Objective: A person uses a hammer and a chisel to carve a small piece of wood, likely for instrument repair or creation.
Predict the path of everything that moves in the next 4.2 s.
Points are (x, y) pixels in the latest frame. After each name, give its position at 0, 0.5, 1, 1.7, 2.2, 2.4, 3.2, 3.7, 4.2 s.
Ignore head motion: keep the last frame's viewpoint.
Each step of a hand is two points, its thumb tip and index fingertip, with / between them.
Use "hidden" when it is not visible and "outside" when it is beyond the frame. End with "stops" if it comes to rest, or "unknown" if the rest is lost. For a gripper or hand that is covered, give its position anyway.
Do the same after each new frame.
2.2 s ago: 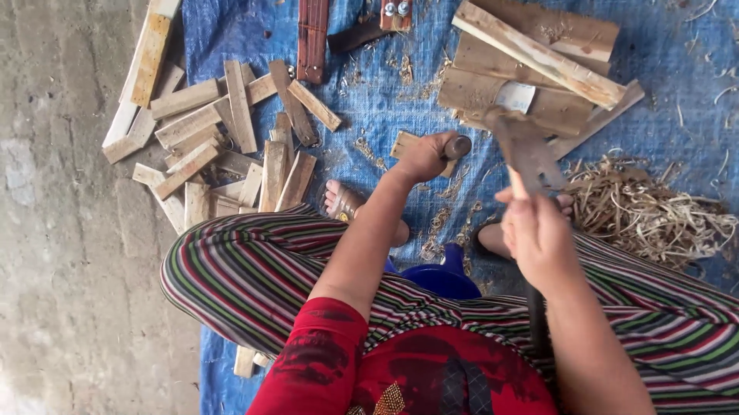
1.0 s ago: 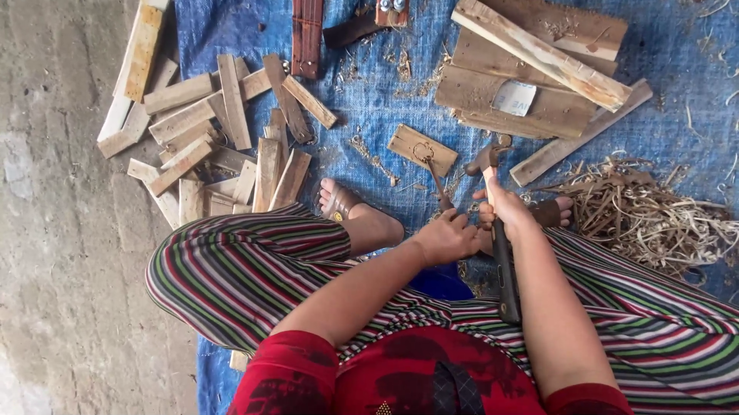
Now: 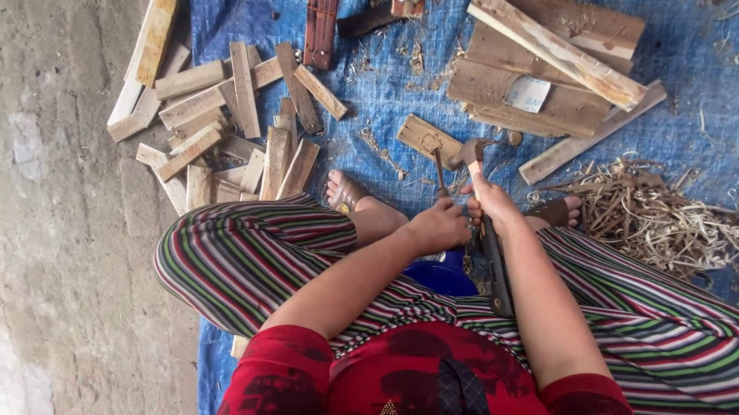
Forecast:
dark-handled chisel: (443, 193) (384, 155) (374, 176) (368, 173) stops
left hand: (460, 231)/(456, 232) (412, 164)/(418, 164) (422, 183)/(423, 172) (426, 151)/(429, 150) (430, 153)/(431, 148) (426, 154)/(429, 149) (428, 151)/(431, 152) (406, 133)/(406, 131) (426, 153)/(432, 152)

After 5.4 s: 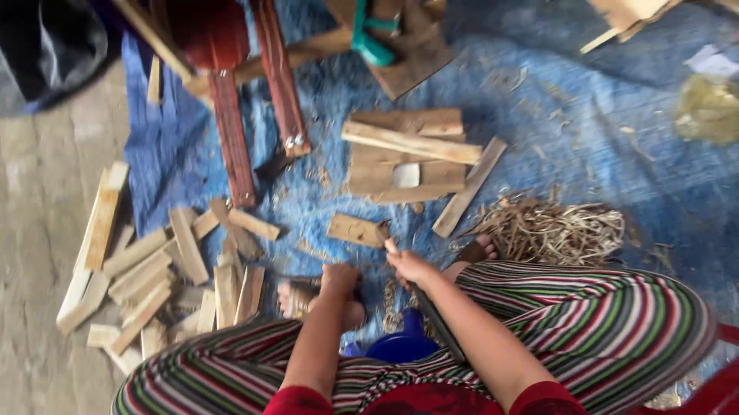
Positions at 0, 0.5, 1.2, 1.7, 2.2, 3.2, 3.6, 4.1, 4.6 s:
claw hammer with black grip: (416, 288) (478, 306) (490, 296) (456, 294) (445, 298) stops
dark-handled chisel: (316, 281) (303, 171) (360, 203) (362, 199) (357, 216) (350, 214) stops
left hand: (352, 276)/(355, 276) (311, 195)/(312, 159) (374, 214)/(371, 187) (377, 212)/(367, 193) (373, 227)/(357, 210) (359, 228)/(359, 206) (358, 226)/(361, 202) stops
right hand: (389, 256)/(391, 268) (460, 271)/(446, 274) (467, 251)/(458, 251) (429, 267)/(420, 262) (417, 268)/(409, 263) stops

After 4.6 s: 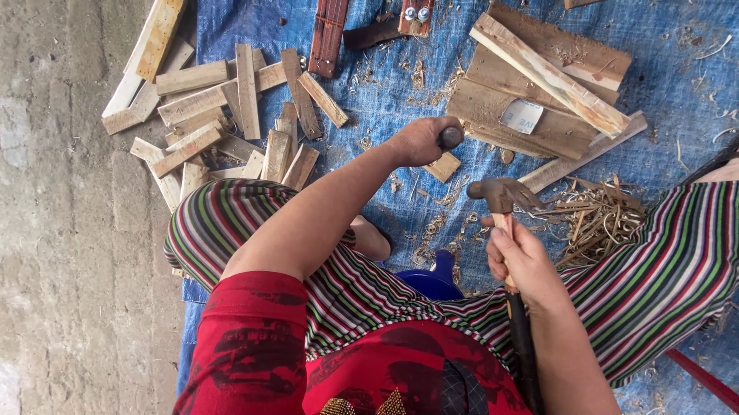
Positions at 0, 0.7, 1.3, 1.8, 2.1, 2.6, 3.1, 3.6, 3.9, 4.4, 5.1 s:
claw hammer with black grip: (510, 278) (539, 211) (521, 209) (508, 206) (510, 204) (502, 209) (500, 217) (522, 224) (521, 225) (519, 229) (478, 235)
dark-handled chisel: (447, 139) (449, 145) (450, 146) (455, 147) (453, 147) (454, 147) (453, 145) (448, 131) (442, 126) (424, 115) (414, 123)
small wood block with carved circle: (438, 165) (438, 165) (438, 165) (438, 165) (438, 165) (438, 165) (438, 165) (448, 151) (442, 151) (435, 152) (435, 152)
left hand: (441, 150)/(462, 132) (442, 158)/(461, 136) (443, 159)/(462, 137) (446, 158)/(463, 137) (444, 160)/(464, 138) (445, 159)/(463, 139) (450, 160)/(460, 137) (461, 147)/(444, 127) (461, 142)/(437, 126) (430, 102)/(415, 85) (416, 107)/(401, 99)
right hand: (496, 230)/(482, 221) (539, 200)/(519, 182) (497, 202)/(491, 192) (490, 198)/(487, 176) (496, 193)/(487, 181) (473, 177)/(479, 183) (488, 181)/(480, 177) (517, 179)/(506, 171) (514, 182)/(503, 174) (507, 184)/(501, 174) (471, 181)/(466, 184)

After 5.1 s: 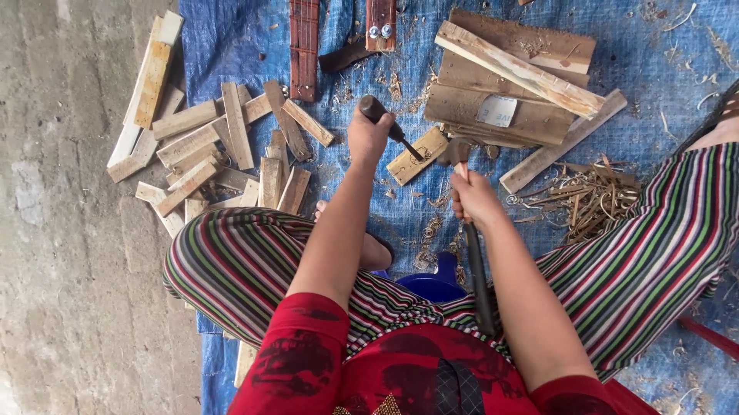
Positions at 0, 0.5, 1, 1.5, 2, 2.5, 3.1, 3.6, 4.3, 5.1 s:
claw hammer with black grip: (470, 228) (450, 224) (451, 226) (452, 229) (455, 230) (456, 225) (466, 220) (506, 180) (489, 165) (466, 194)
dark-handled chisel: (393, 129) (394, 127) (392, 125) (391, 126) (369, 154) (383, 128) (405, 131) (408, 125) (426, 128) (418, 126)
left hand: (391, 114)/(376, 109) (396, 118)/(381, 112) (394, 110)/(381, 111) (391, 110)/(380, 113) (347, 139)/(344, 150) (379, 110)/(364, 113) (418, 130)/(401, 124) (429, 129)/(409, 131) (442, 136)/(421, 132) (433, 135)/(413, 132)
right hand: (455, 177)/(452, 180) (437, 177)/(436, 186) (438, 180)/(439, 188) (438, 180)/(440, 188) (441, 181)/(442, 190) (443, 178)/(441, 186) (452, 170)/(449, 175) (506, 172)/(481, 152) (479, 150)/(458, 138) (465, 143)/(446, 160)

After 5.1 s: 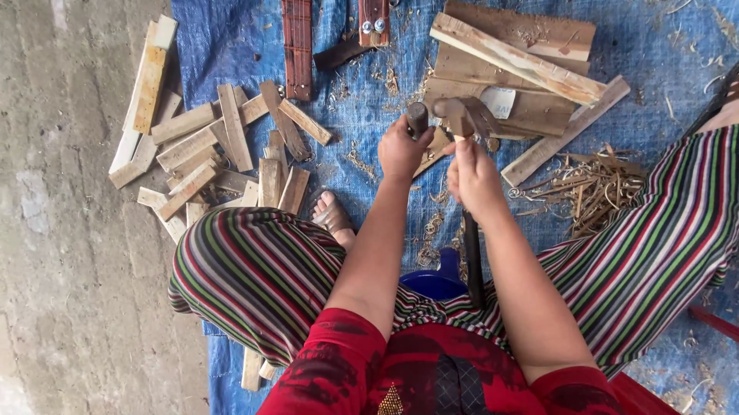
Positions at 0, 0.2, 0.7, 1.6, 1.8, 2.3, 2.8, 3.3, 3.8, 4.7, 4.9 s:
claw hammer with black grip: (468, 190) (470, 215) (459, 220) (459, 220) (459, 219) (458, 218) (460, 218) (488, 172) (485, 170) (448, 166) (450, 179)
dark-handled chisel: (417, 122) (415, 123) (407, 119) (399, 126) (404, 126) (404, 131) (411, 130) (424, 128) (432, 132) (404, 123) (405, 123)
left hand: (433, 131)/(413, 129) (434, 132)/(414, 130) (418, 119)/(410, 118) (407, 124)/(398, 123) (415, 126)/(401, 126) (420, 126)/(397, 130) (433, 132)/(403, 132) (444, 135)/(415, 133) (448, 137)/(422, 135) (428, 127)/(410, 113) (433, 119)/(420, 99)
right hand: (465, 138)/(446, 156) (457, 153)/(449, 171) (448, 162)/(440, 179) (450, 163)/(442, 179) (451, 163)/(442, 178) (450, 162)/(442, 178) (451, 161)/(443, 177) (477, 175)/(464, 149) (465, 165)/(446, 186) (442, 146)/(429, 149) (451, 146)/(430, 151)

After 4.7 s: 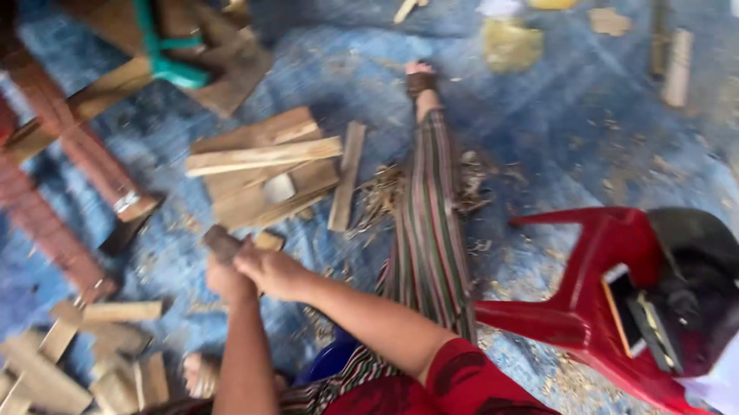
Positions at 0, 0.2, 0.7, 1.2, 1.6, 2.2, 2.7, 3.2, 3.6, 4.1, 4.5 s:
claw hammer with black grip: (260, 271) (269, 279) (313, 298) (307, 302) (310, 299) (336, 299) (326, 291) stops
dark-handled chisel: (224, 256) (223, 256) (230, 255) (223, 254) (206, 265) (211, 287) (220, 261) stops
left hand: (247, 244)/(223, 245) (245, 237)/(220, 231) (227, 240)/(213, 249) (210, 238)/(206, 246) (176, 252)/(173, 259) (212, 269)/(205, 283) (229, 246)/(209, 259) stops
right hand: (237, 263)/(238, 269) (244, 259)/(238, 270) (273, 252)/(288, 280) (291, 272)/(273, 264) (277, 258)/(285, 282) (300, 290)/(296, 269) (288, 257)/(294, 265) stops

